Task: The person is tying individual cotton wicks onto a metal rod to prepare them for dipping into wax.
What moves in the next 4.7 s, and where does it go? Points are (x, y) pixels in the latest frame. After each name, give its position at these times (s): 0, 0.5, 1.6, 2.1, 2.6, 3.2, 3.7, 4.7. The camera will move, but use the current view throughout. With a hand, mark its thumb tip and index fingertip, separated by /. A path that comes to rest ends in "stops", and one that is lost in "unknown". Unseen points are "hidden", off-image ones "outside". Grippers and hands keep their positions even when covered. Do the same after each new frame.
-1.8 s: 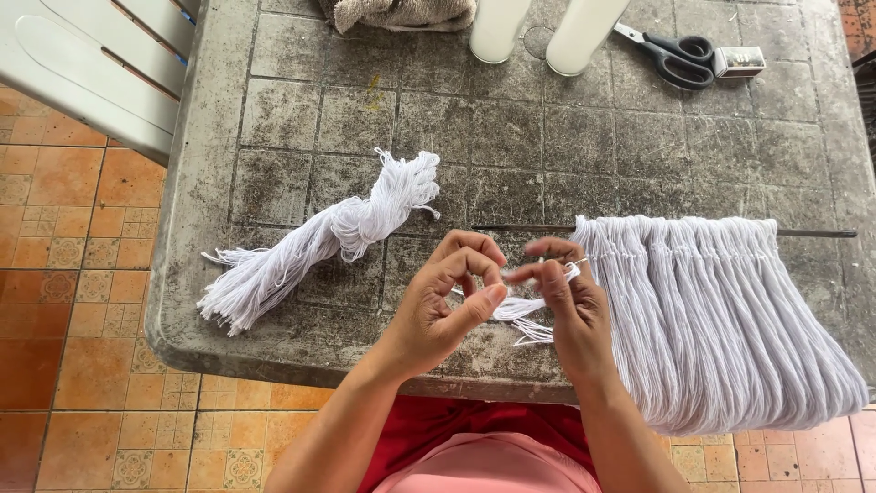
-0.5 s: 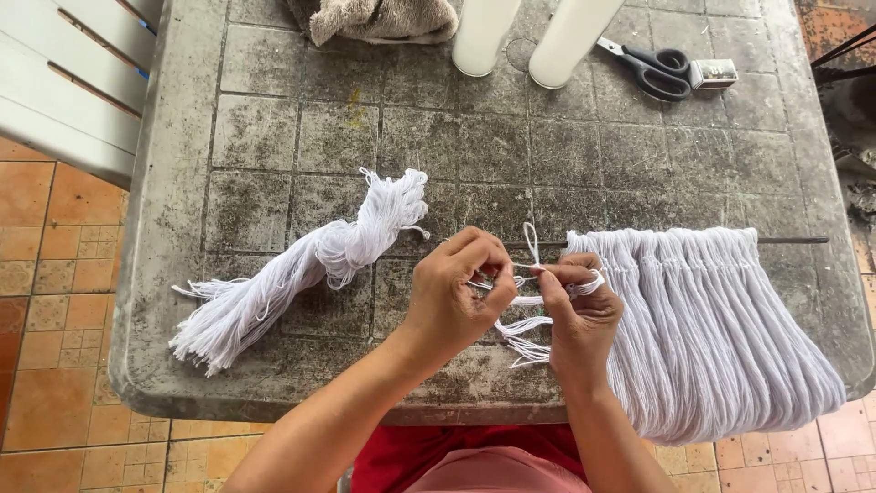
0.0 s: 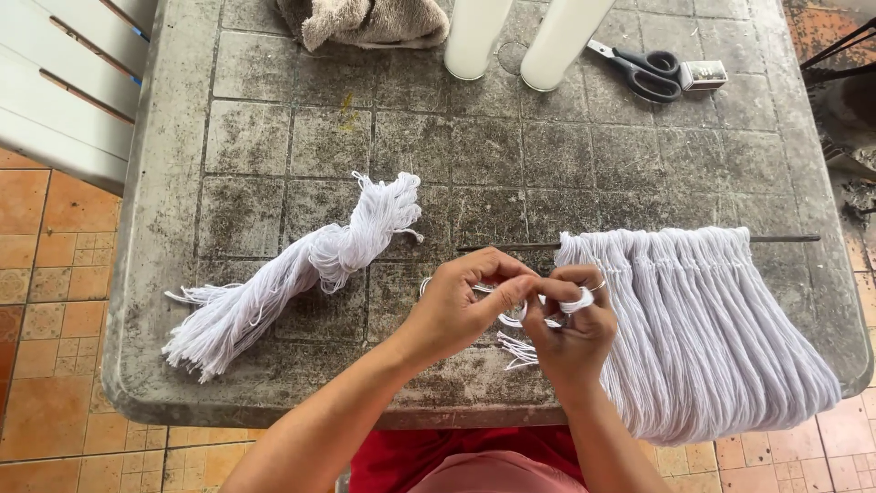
large knotted bundle of white cotton wicks: (305, 262) (305, 262) (305, 262) (305, 262) (305, 262) (305, 262) (290, 279) (322, 294)
small bunch of looped white wicks: (527, 318) (527, 318) (532, 315) (545, 308) (557, 301) (590, 323) (555, 302) (503, 336)
single white cotton wick: (517, 296) (533, 287) (524, 273) (552, 277) (553, 289) (523, 298) hidden hidden
left hand: (525, 270)/(531, 277) (528, 295)/(542, 249) (538, 284)/(533, 295) (539, 281)/(536, 299) (548, 289)/(553, 301) (531, 293)/(541, 239) (404, 219)/(400, 186) (445, 276)/(453, 228)
right hand: (526, 288)/(532, 284) (555, 278)/(544, 282) (541, 290)/(530, 259) (571, 281)/(562, 293) (595, 275)/(551, 257) (706, 293)/(689, 284) (810, 363)/(824, 367) (484, 282)/(490, 275)

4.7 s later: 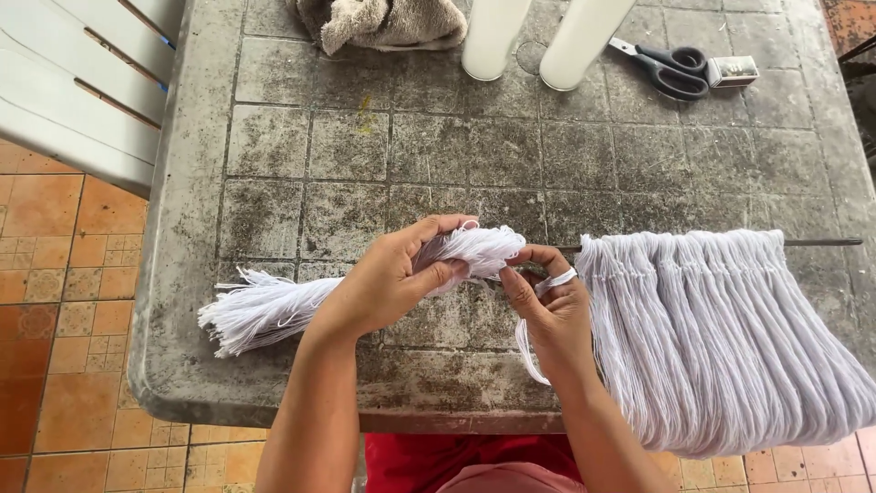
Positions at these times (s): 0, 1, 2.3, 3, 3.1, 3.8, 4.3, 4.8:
large knotted bundle of white cotton wicks: (342, 289) (352, 287) (374, 269) stops
small bunch of looped white wicks: (524, 333) (526, 328) (653, 325) (657, 301) (656, 319) (642, 315) (652, 309) (648, 309)
single white cotton wick: hidden hidden (546, 297) (509, 314) (480, 314) (499, 281) (533, 293) (518, 311)
left hand: (466, 269)/(474, 222) (459, 256)/(477, 213) (484, 248)/(485, 194) (448, 279)/(454, 259) (447, 275)/(458, 260) (507, 291)/(510, 289) (536, 299)/(538, 305) (516, 295)/(519, 308)
right hand: (505, 278)/(511, 271) (521, 270)/(520, 268) (612, 343)/(629, 336) (599, 302)/(619, 280) (498, 324)/(502, 303) (502, 298)/(512, 298) (533, 293)/(525, 287) (526, 293)/(515, 280)

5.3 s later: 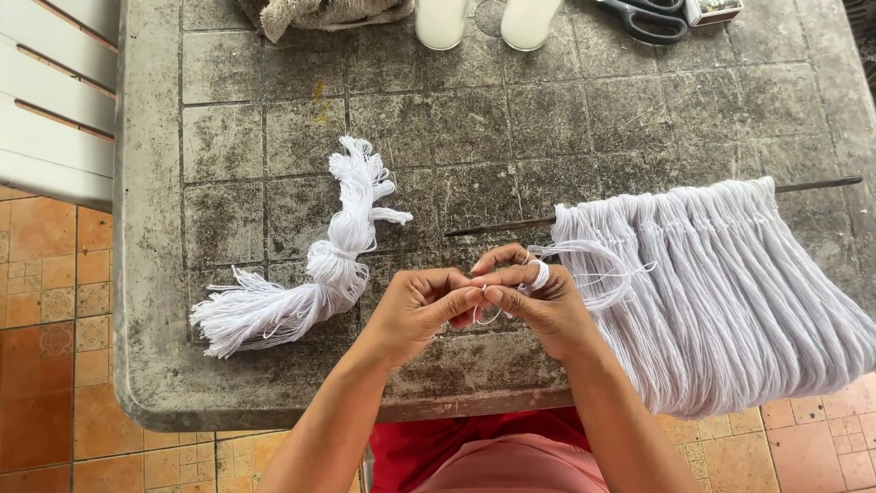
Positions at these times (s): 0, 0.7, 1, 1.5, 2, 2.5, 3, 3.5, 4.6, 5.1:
small bunch of looped white wicks: (620, 282) (711, 263) (728, 292) (705, 300) (649, 281) (616, 251) (581, 256) (585, 261) (587, 247) (554, 265)
single white cotton wick: (486, 304) (574, 227) (616, 239) (583, 223) (527, 284) (523, 259) (470, 284) (529, 255) (507, 251) (517, 241)
left hand: (484, 293)/(481, 309) (393, 239)/(402, 255) (443, 242)/(449, 217) (359, 185)/(358, 187) (515, 273)/(517, 274) (509, 273)/(521, 277) (496, 273)/(505, 260) (527, 274)/(517, 267) (497, 240)/(500, 250) (505, 253)/(506, 262)
right hand: (485, 292)/(479, 277) outside outside outside (513, 305)/(514, 273) (519, 257)/(518, 248) (520, 285)/(525, 272) (526, 252)/(536, 244) (539, 252)/(523, 262) (533, 257)/(517, 239)

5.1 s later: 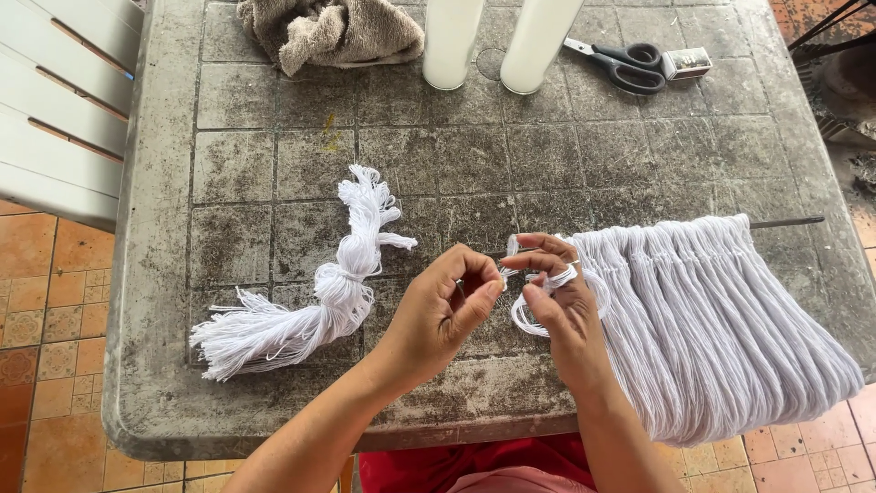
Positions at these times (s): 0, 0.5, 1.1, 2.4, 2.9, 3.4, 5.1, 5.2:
large knotted bundle of white cotton wicks: (338, 288) (338, 288) (338, 288) (338, 288) (326, 304) (355, 300) (354, 277) (354, 277)
small bunch of looped white wicks: (541, 294) (547, 287) (544, 296) (531, 304) (536, 297) (512, 258) hidden (647, 333)
single white cotton wick: (506, 271) (501, 272) (491, 296) hidden hidden hidden hidden hidden
single white cotton wick: hidden hidden hidden hidden hidden hidden (509, 289) (531, 279)
left hand: (495, 282)/(496, 291) (487, 285)/(484, 290) (503, 292)/(507, 276) (496, 327)/(517, 325) (387, 284)/(388, 220) (382, 286)/(407, 233) (439, 305)/(462, 254) (428, 302)/(463, 260)
right hand: (522, 286)/(505, 269) (508, 292)/(509, 291) (598, 271)/(557, 270) (558, 278)/(538, 242) (613, 288)/(591, 314) (464, 277)/(461, 268) unknown

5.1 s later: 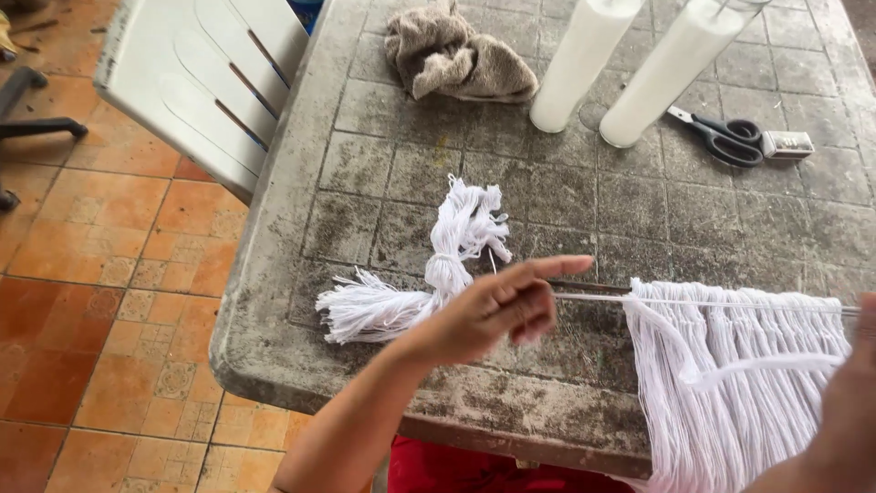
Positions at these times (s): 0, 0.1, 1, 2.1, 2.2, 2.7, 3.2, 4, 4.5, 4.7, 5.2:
small bunch of looped white wicks: hidden (721, 388) (666, 346) (676, 356) (677, 356) (683, 355) (655, 305) (676, 353) (679, 353) (677, 299) (675, 287)
single white cotton wick: (616, 299) (618, 305) (551, 303) (571, 294) (574, 291) (591, 298) (581, 306) (565, 317) (567, 314) (601, 319) (597, 281)
left hand: (545, 302)/(577, 260) (532, 299)/(569, 269) (537, 298)/(544, 305) (562, 284)/(564, 289) (567, 281)/(569, 286) (569, 292)/(567, 299) (551, 283)/(550, 290) (569, 321)/(553, 281) (570, 320)/(563, 285) (584, 323)/(604, 313) (565, 289)/(575, 300)

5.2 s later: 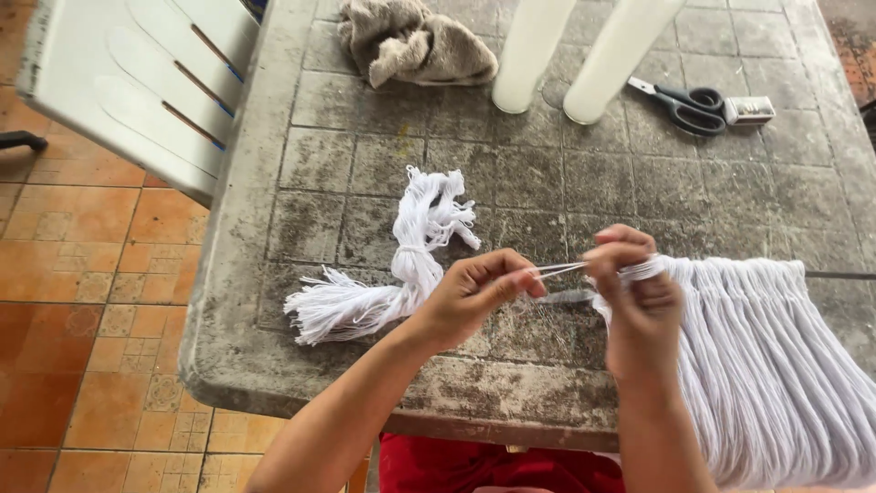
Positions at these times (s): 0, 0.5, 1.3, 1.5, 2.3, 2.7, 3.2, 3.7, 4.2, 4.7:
small bunch of looped white wicks: (639, 271) (686, 338) (658, 337) (661, 337) (587, 337) (584, 363) (608, 328) (580, 370) stops
single white cotton wick: (561, 270) (616, 234) (474, 251) (478, 245) (533, 291) (497, 331) (582, 296) (576, 329) (566, 328) (558, 361)
left hand: (529, 281)/(541, 291) (400, 196)/(404, 209) (332, 142)/(337, 118) (357, 153)/(363, 133) (508, 325)/(503, 332) (541, 309)/(547, 299) (609, 376)/(590, 363) (556, 288)/(560, 293) (562, 297)/(562, 298) (563, 297)/(559, 300)
right hand: (596, 262)/(592, 264) outside (563, 343)/(563, 341) (562, 331)/(565, 330) (543, 282)/(543, 264) (564, 333)/(564, 316) (592, 277)/(595, 277) (592, 299)/(587, 293) (584, 303)/(574, 300) (585, 285)/(572, 293)

